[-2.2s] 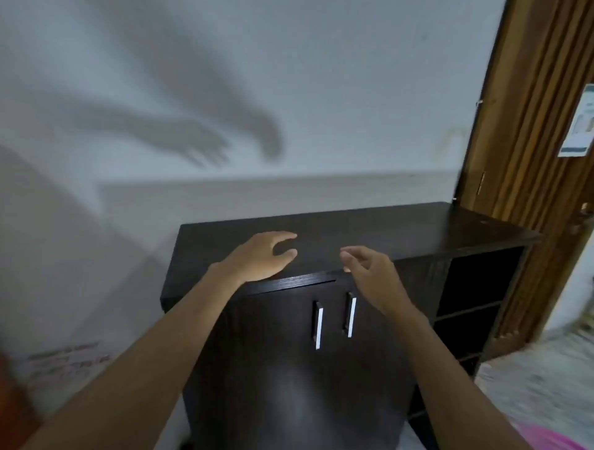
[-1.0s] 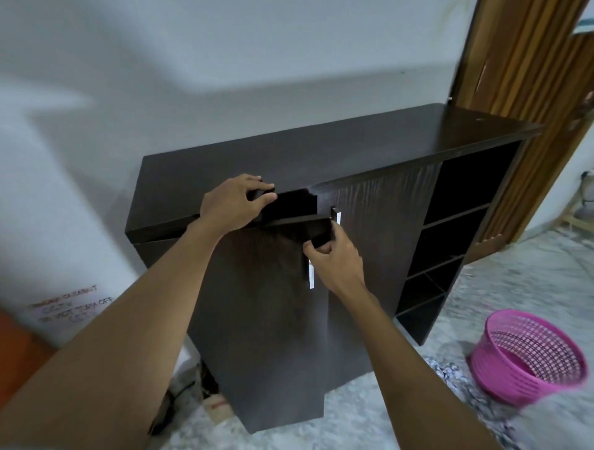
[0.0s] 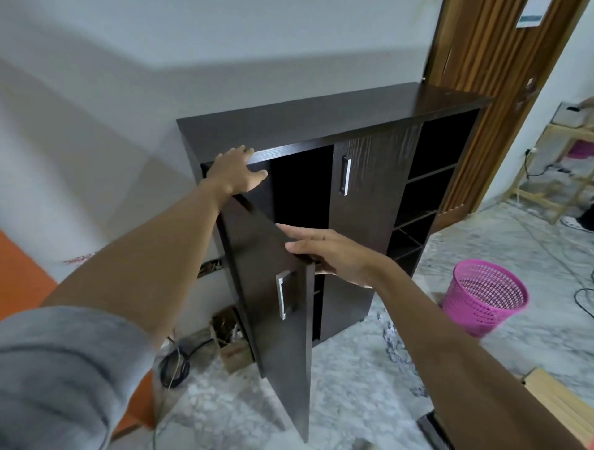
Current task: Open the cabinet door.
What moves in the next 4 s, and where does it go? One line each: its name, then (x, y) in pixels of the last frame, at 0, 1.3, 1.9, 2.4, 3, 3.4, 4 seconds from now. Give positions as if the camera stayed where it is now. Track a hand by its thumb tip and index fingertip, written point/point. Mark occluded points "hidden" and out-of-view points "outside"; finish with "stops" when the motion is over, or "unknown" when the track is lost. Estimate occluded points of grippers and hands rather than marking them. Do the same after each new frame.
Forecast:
dark wooden cabinet door: (272, 320) (121, 306) stops
dark wooden cabinet door: (362, 227) (361, 234) (372, 224) (377, 231) (411, 244) (427, 241) (430, 241)
left hand: (265, 170)/(249, 147) (334, 136)/(326, 128) (343, 132)/(338, 125) (343, 132)/(338, 125) (359, 129)/(354, 124) (386, 132)/(377, 122) (387, 134)/(377, 123)
right hand: (285, 248)/(273, 229) (346, 162)/(350, 157) (361, 158)/(376, 138) (366, 166)/(381, 147) (460, 177)/(463, 162) (467, 177)/(505, 153) (485, 173)/(514, 149)

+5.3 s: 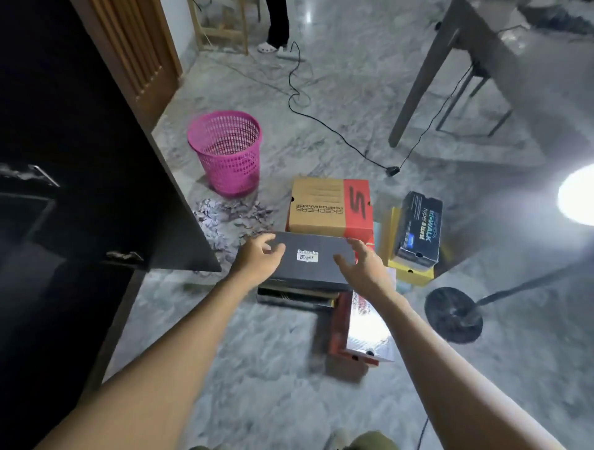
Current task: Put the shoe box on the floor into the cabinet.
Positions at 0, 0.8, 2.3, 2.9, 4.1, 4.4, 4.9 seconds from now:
dark navy Onitsuka Tiger shoe box: (308, 260) (310, 244) (75, 367) (35, 389) outside (7, 409) (25, 421)
left hand: (285, 243)/(277, 236) (275, 271)/(258, 258) (49, 415)/(29, 434) (12, 436)/outside (20, 421)/outside (35, 401)/(3, 408) (137, 321)/(131, 315)
right hand: (334, 254)/(346, 238) (324, 284)/(349, 274) (98, 343)/(106, 314) (70, 360)/(82, 322) (31, 389)/(25, 362) (54, 363)/(51, 343) (158, 305)/(161, 287)

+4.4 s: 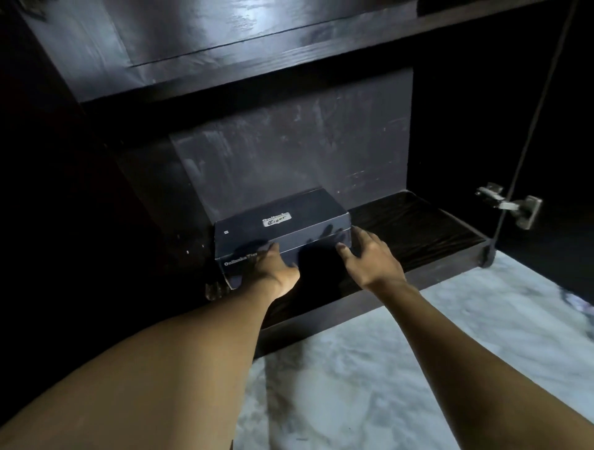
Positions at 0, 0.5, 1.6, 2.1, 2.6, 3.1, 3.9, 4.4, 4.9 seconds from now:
dark navy Onitsuka Tiger shoe box: (281, 232) (280, 249) stops
tan cardboard shoe box with diamond logo: hidden hidden hidden hidden hidden outside (305, 217) (277, 202) (280, 197)
left hand: (294, 264)/(278, 245) (521, 272)/(504, 256) unknown
right hand: (340, 241)/(354, 223) outside unknown

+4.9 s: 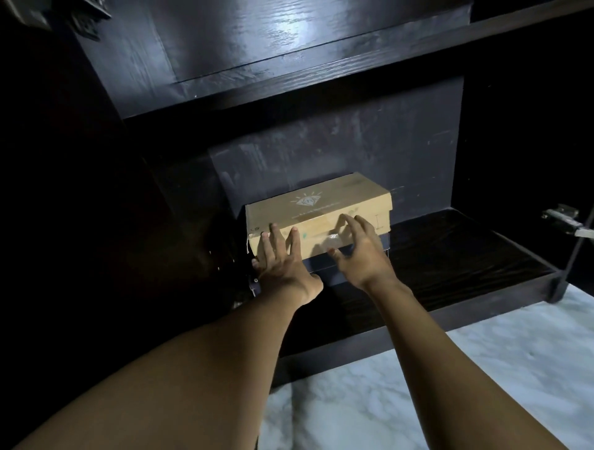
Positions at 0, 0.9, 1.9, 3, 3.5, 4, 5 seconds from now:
tan cardboard shoe box with diamond logo: (317, 215) (304, 222) stops
left hand: (314, 274)/(293, 224) (407, 240)/(399, 236) unknown
right hand: (330, 248)/(347, 211) (465, 230)/(467, 218) unknown

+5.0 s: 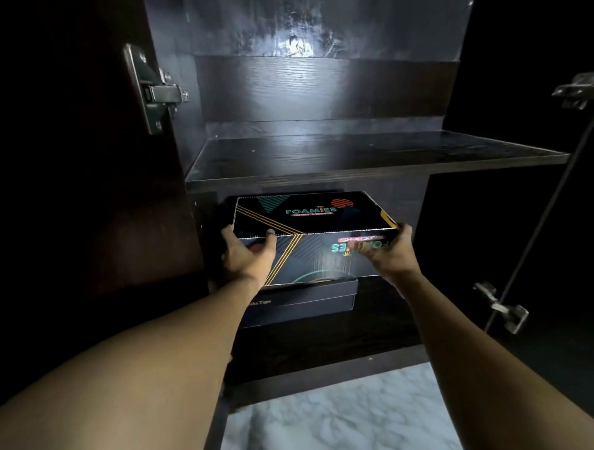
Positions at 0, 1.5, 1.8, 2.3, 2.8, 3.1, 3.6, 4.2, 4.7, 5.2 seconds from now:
black Foamies shoe box: (314, 234) (293, 229) stops
white and red Skechers Arch Fit shoe box: hidden hidden hidden hidden hidden hidden hidden hidden outside (515, 348)
left hand: (269, 229)/(233, 226) (416, 254)/(407, 242) outside unknown
right hand: (353, 248)/(385, 230) (476, 266)/(488, 254) outside unknown

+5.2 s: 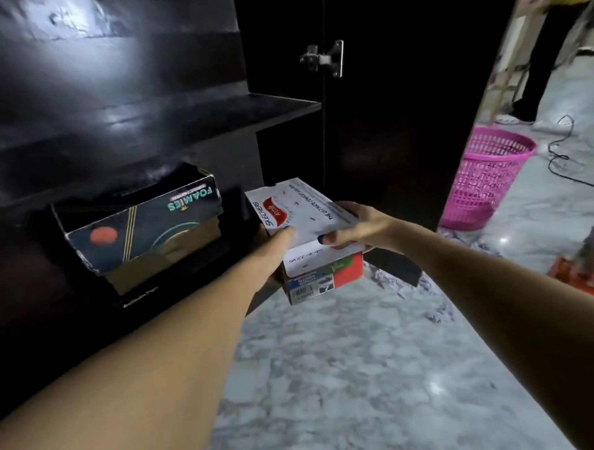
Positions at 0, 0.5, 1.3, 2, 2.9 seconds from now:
white and red Skechers Arch Fit shoe box: (306, 232) (299, 244) (284, 229) (280, 216) (271, 224)
left hand: (297, 227)/(294, 233) (296, 247)/(292, 254) (290, 248)/(276, 233) (289, 230)/(275, 227) (350, 235)/(346, 231)
right hand: (322, 247)/(328, 208) (317, 251)/(313, 238) (306, 249)/(317, 231) (295, 239)/(309, 222) (364, 219)/(368, 211)

